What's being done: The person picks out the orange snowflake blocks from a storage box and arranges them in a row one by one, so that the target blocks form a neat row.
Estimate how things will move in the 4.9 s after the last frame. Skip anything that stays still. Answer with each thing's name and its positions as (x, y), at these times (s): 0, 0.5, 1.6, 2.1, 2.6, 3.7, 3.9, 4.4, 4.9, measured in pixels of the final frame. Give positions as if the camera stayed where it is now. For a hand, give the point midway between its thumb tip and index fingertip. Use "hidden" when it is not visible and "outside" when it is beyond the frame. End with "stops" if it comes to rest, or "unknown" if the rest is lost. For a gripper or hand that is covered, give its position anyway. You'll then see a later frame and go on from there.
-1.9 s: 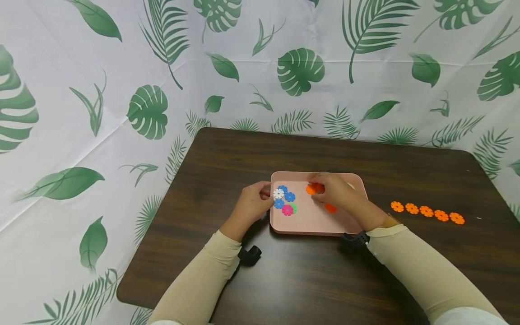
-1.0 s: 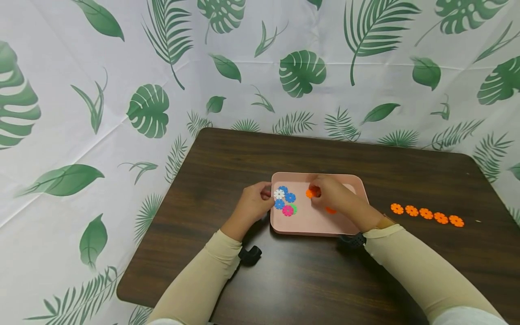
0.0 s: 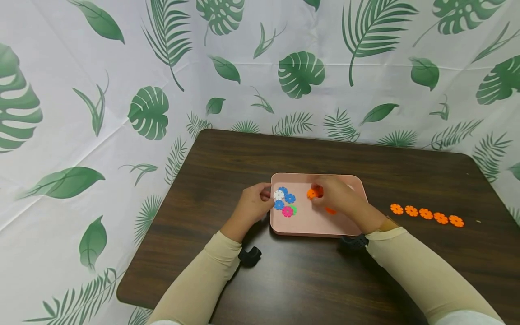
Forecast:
orange snowflake block: (312, 194) (332, 191) (402, 218) stops
right hand: (314, 195) (335, 195) (403, 221) (403, 223) (405, 222) (345, 198) (336, 206) (332, 212) (333, 212)

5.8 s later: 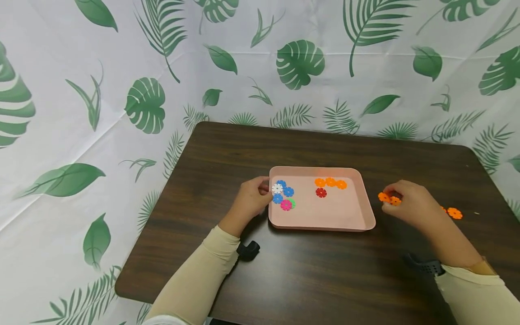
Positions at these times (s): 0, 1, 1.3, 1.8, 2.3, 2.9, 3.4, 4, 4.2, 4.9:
orange snowflake block: (383, 197) (417, 214) stops
orange snowflake block: (320, 182) (320, 182) (320, 182) (320, 182) (320, 182) (320, 182) (318, 182) (319, 183) (319, 183) (337, 179)
right hand: (385, 199) (418, 217) (419, 218) (421, 214) (381, 186) (326, 181) (319, 184) (322, 185) (321, 187) (339, 181)

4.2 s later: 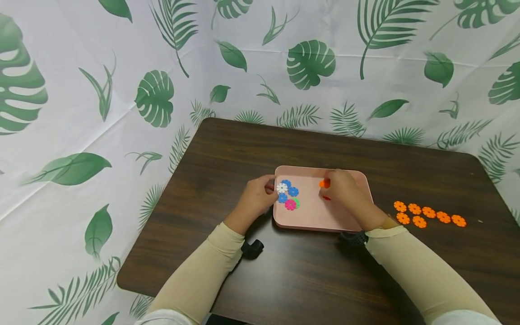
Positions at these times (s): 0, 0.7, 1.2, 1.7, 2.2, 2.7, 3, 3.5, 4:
orange snowflake block: (324, 184) (343, 181) (396, 196) (437, 222) stops
right hand: (326, 188) (345, 183) (397, 197) (441, 224) (441, 229) (440, 228) (440, 226) (421, 200) (358, 184)

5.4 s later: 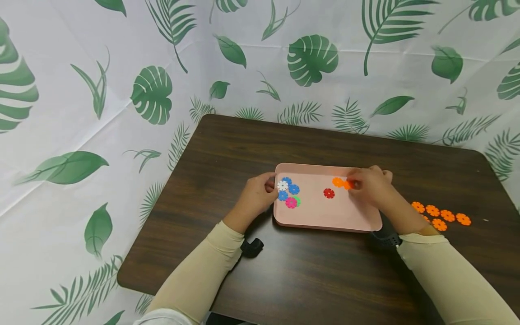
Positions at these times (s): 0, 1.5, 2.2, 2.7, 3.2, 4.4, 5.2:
orange snowflake block: (349, 184) (430, 201) (460, 228) stops
right hand: (350, 187) (433, 204) (465, 230) (465, 230) (468, 228) (345, 182) (343, 184)

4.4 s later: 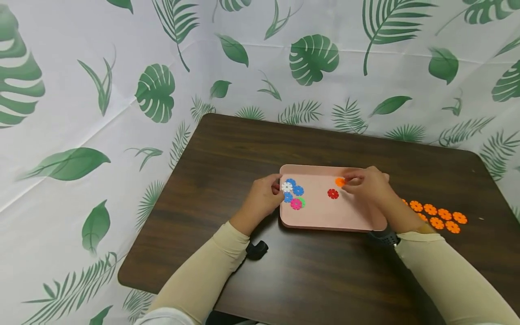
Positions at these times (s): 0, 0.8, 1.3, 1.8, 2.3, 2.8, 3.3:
orange snowflake block: (340, 182) (335, 182) (333, 181) (332, 182) (347, 178) (406, 191) (446, 207)
right hand: (344, 181) (342, 183) (334, 182) (334, 183) (348, 178) (407, 192) (450, 208)

